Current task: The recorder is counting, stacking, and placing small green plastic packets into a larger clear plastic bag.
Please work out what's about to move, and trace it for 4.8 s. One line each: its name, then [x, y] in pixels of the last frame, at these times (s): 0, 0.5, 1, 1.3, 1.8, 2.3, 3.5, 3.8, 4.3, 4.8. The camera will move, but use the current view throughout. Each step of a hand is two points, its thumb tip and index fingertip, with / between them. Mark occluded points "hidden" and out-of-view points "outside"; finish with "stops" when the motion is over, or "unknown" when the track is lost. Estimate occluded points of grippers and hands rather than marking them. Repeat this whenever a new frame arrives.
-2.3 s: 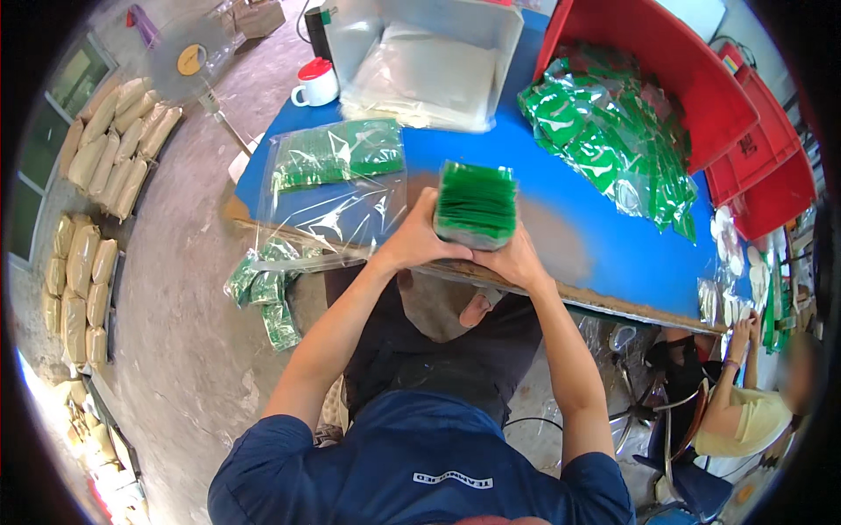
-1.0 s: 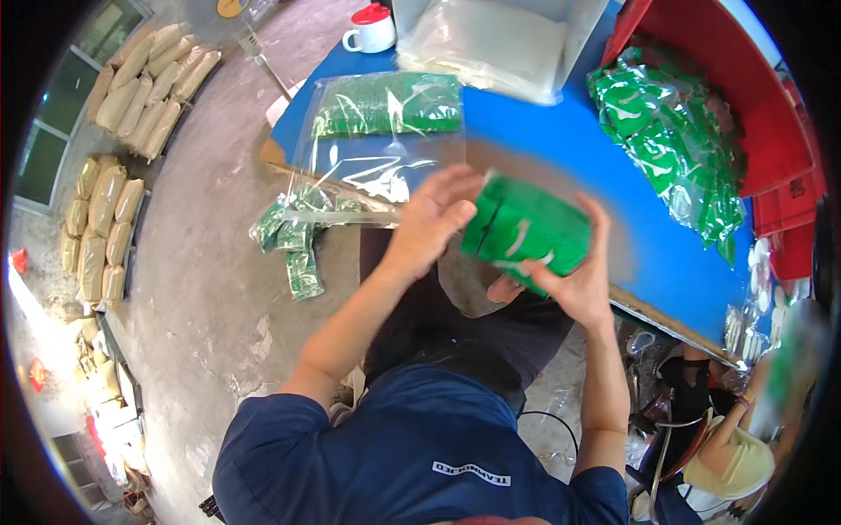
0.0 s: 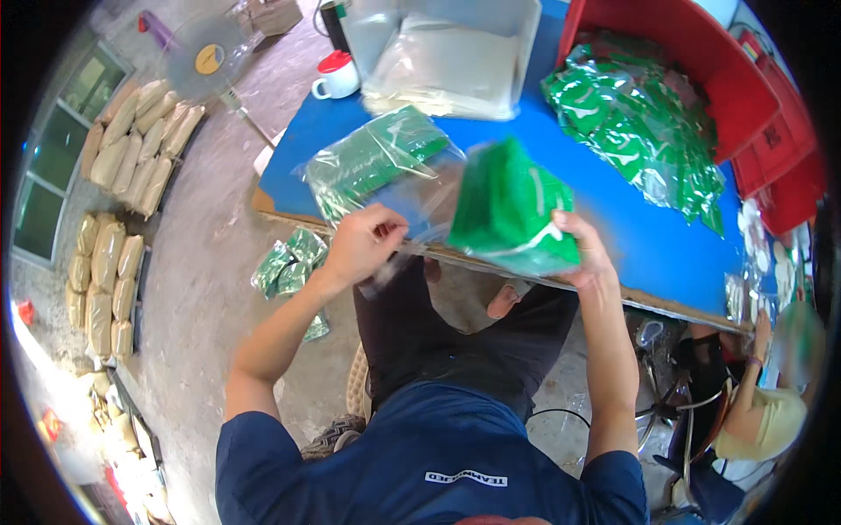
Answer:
stack of green plastic packets: [513, 210] [508, 251] [460, 202] [442, 189] [436, 196] [457, 199] hidden hidden hidden hidden
large clear plastic bag with green packets: [388, 181] [425, 195] [425, 205] [439, 205] [449, 203] [470, 204] [512, 222] [507, 214] [475, 242] [397, 169]
left hand: [401, 232]/[401, 226] [438, 213]/[437, 212] [486, 222]/[484, 217] [424, 181]/[413, 160] [353, 148]/[382, 146] [370, 140]/[400, 139] [499, 244]/[522, 205] [489, 236]/[518, 201] [453, 257]/[490, 224] [391, 188]/[419, 173]
right hand: [556, 211]/[532, 202] [520, 247]/[509, 227] [471, 213]/[483, 194] [442, 202]/[466, 174] [451, 164]/[483, 168] [480, 188]/[496, 185] [610, 134]/[641, 106] [576, 145]/[612, 122] [537, 170]/[564, 144] [514, 273]/[521, 243]

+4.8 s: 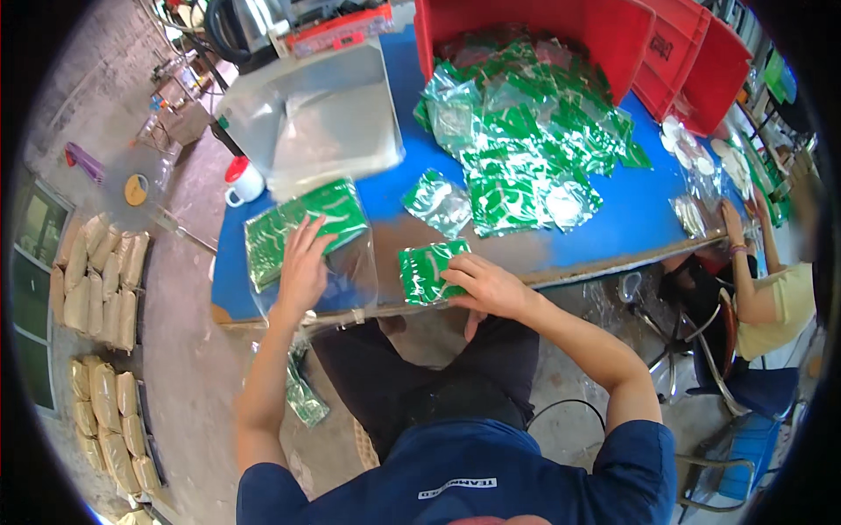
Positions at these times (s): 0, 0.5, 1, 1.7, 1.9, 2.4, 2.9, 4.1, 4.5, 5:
stack of green plastic packets: [435, 272] [406, 290] [425, 306] [416, 299] [427, 295] [428, 297] [422, 291] [414, 307] [414, 301] [408, 301]
left hand: [318, 269]/[335, 247] [410, 309]/[412, 300] [425, 327]/[418, 312] [428, 323]/[423, 304] [438, 323]/[433, 306] [433, 325]/[428, 306] [432, 319]/[432, 302] [419, 339]/[421, 314] [429, 335]/[419, 309] [424, 333]/[421, 313]
right hand: [453, 301]/[446, 273] [445, 236]/[444, 212] [486, 274]/[493, 226] [488, 265]/[482, 243] [483, 282]/[474, 261] [493, 263]/[485, 235] [482, 250]/[479, 222] [514, 245]/[513, 239] [493, 277]/[495, 252] [464, 314]/[455, 298]

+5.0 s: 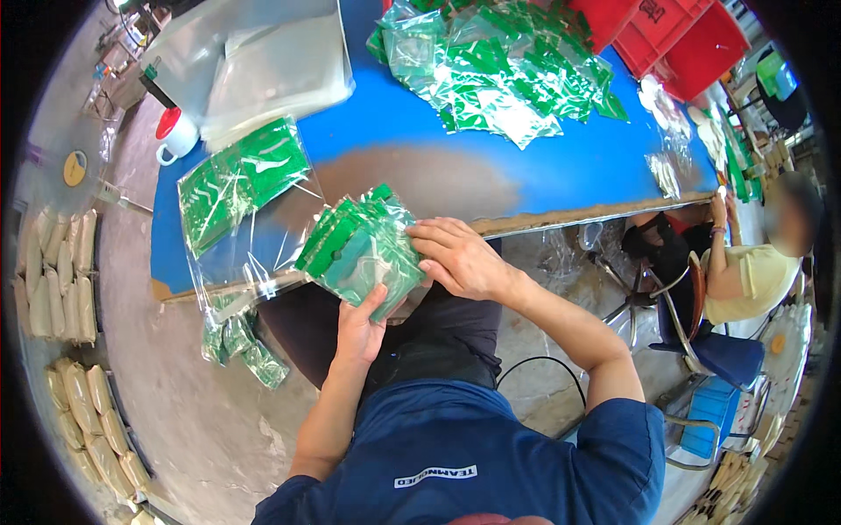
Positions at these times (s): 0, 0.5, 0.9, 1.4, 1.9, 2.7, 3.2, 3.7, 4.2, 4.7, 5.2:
stack of green plastic packets: [363, 252] [353, 256] [365, 250] [369, 265] [375, 271] [375, 272] [361, 269] [345, 266] [366, 272] [379, 273] [361, 271]
left hand: [382, 287]/[378, 264] [359, 300]/[361, 272] [375, 283]/[375, 262] [375, 295]/[377, 269] [379, 309]/[377, 277] [371, 313]/[371, 276] [358, 305]/[360, 275] [356, 299]/[357, 271] [367, 306]/[368, 272] [380, 311]/[384, 279] [366, 303]/[369, 275]
right hand: [427, 265]/[416, 246] [441, 218]/[447, 177] [431, 229]/[418, 207] [437, 185]/[449, 158] [440, 228]/[441, 181] [411, 82]/[424, 46] [450, 109]/[478, 89] [399, 199]/[412, 165] [437, 240]/[440, 200] [439, 257]/[436, 221] [420, 236]/[408, 223]

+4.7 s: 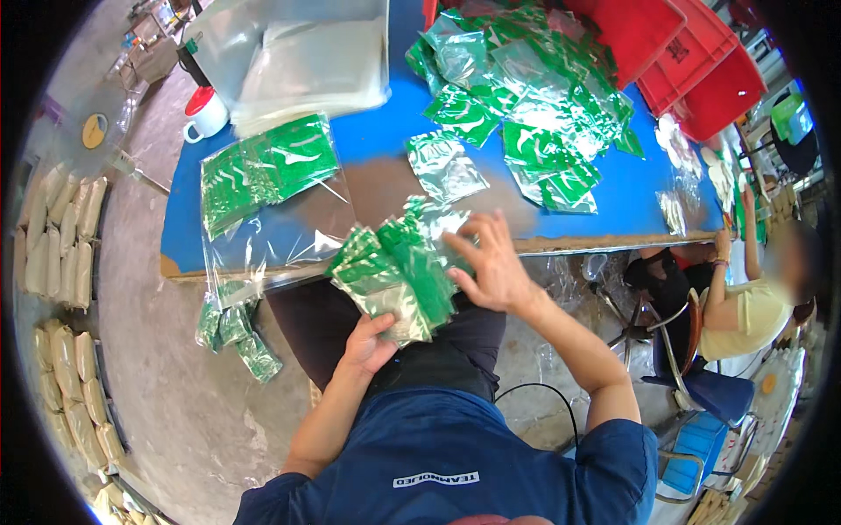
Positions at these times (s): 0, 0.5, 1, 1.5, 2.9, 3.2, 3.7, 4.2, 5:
stack of green plastic packets: [393, 278] [376, 274] [373, 279] [393, 273] [377, 263] [371, 277] [376, 266] [392, 272] [393, 266]
left hand: [390, 315]/[396, 285] [377, 306]/[382, 280] [369, 317]/[376, 289] [376, 312]/[393, 286] [355, 306]/[381, 283] [352, 324]/[367, 290] [368, 304]/[378, 277] [395, 300]/[396, 276] [355, 290]/[394, 270]
right hand: [454, 269]/[455, 234] [439, 247]/[428, 232] [442, 250]/[440, 201] [481, 151]/[512, 143] [435, 257]/[429, 260] [471, 192]/[495, 174] [424, 258]/[415, 228] [488, 211]/[498, 189] [405, 332]/[390, 281]

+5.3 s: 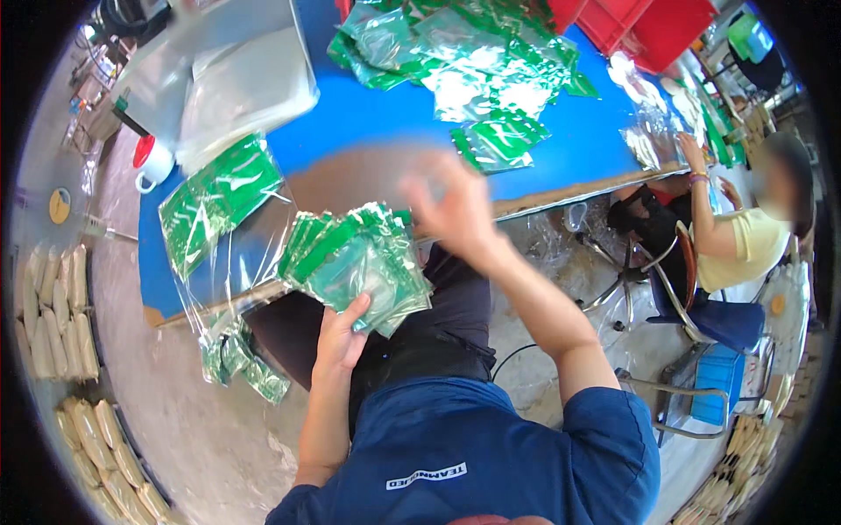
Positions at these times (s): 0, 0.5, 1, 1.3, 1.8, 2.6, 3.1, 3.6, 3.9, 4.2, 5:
stack of green plastic packets: [355, 265] [362, 259] [349, 277] [339, 277] [331, 273] [329, 279] [322, 282] [356, 172] [357, 162] [359, 164] [377, 178]
left hand: [368, 297]/[359, 269] [350, 306]/[368, 275] [340, 318]/[346, 279] [354, 321]/[349, 282] [363, 308]/[348, 277] [348, 311]/[334, 283] [351, 319]/[342, 289] [357, 216]/[322, 168] [371, 215]/[326, 147] [370, 202]/[313, 137] [380, 225]/[314, 152]
right hand: [417, 187]/[430, 156] [479, 161]/[471, 171] [474, 196]/[477, 161] [398, 211]/[394, 197] [394, 230]/[384, 221] [381, 219]/[384, 219] [334, 291]/[346, 204] [373, 205]/[388, 118] [366, 209]/[382, 136] [366, 205]/[376, 134] [393, 201]/[411, 131]

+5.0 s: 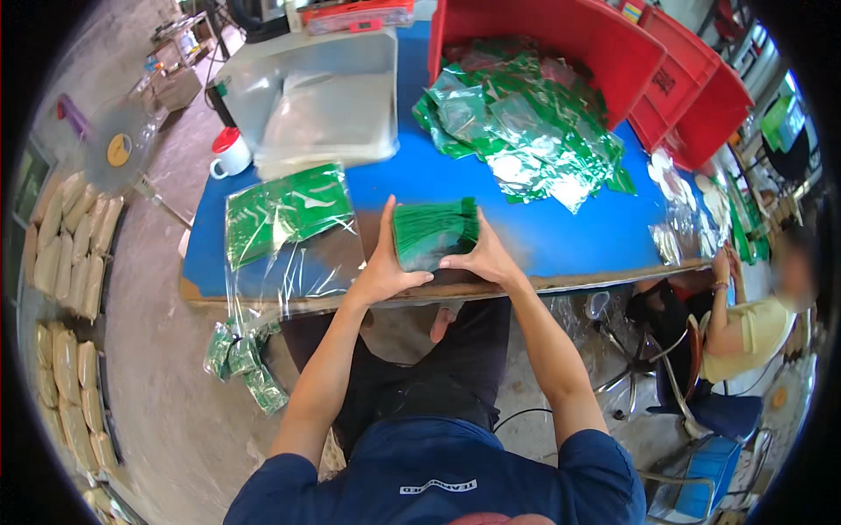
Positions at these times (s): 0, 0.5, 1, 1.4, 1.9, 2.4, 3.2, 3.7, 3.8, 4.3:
large clear plastic bag with green packets: [294, 241] [294, 241] [294, 241] [294, 241] [294, 241] [296, 240] [321, 242] [337, 248] [345, 249] [370, 262]
stack of green plastic packets: [435, 234] [432, 233] [432, 250] [435, 276] [436, 287] [416, 286] [406, 290] [356, 282] [347, 259] [366, 266]
left hand: [428, 274]/[388, 198] [426, 272]/[405, 212] [420, 259]/[390, 200] [391, 245]/[391, 223] [397, 260]/[378, 228] [287, 294]/[296, 269] [345, 230]/[340, 227] [377, 233]/[376, 228] [388, 230]/[388, 227] [370, 219]/[364, 195]
right hand: [444, 257]/[470, 200] [442, 250]/[455, 208] [429, 270]/[441, 221] [424, 289]/[431, 240] [445, 270]/[439, 247] [437, 259]/[419, 256] [400, 267]/[397, 263] [334, 234]/[323, 238] [332, 232]/[325, 238] [384, 226]/[362, 224]

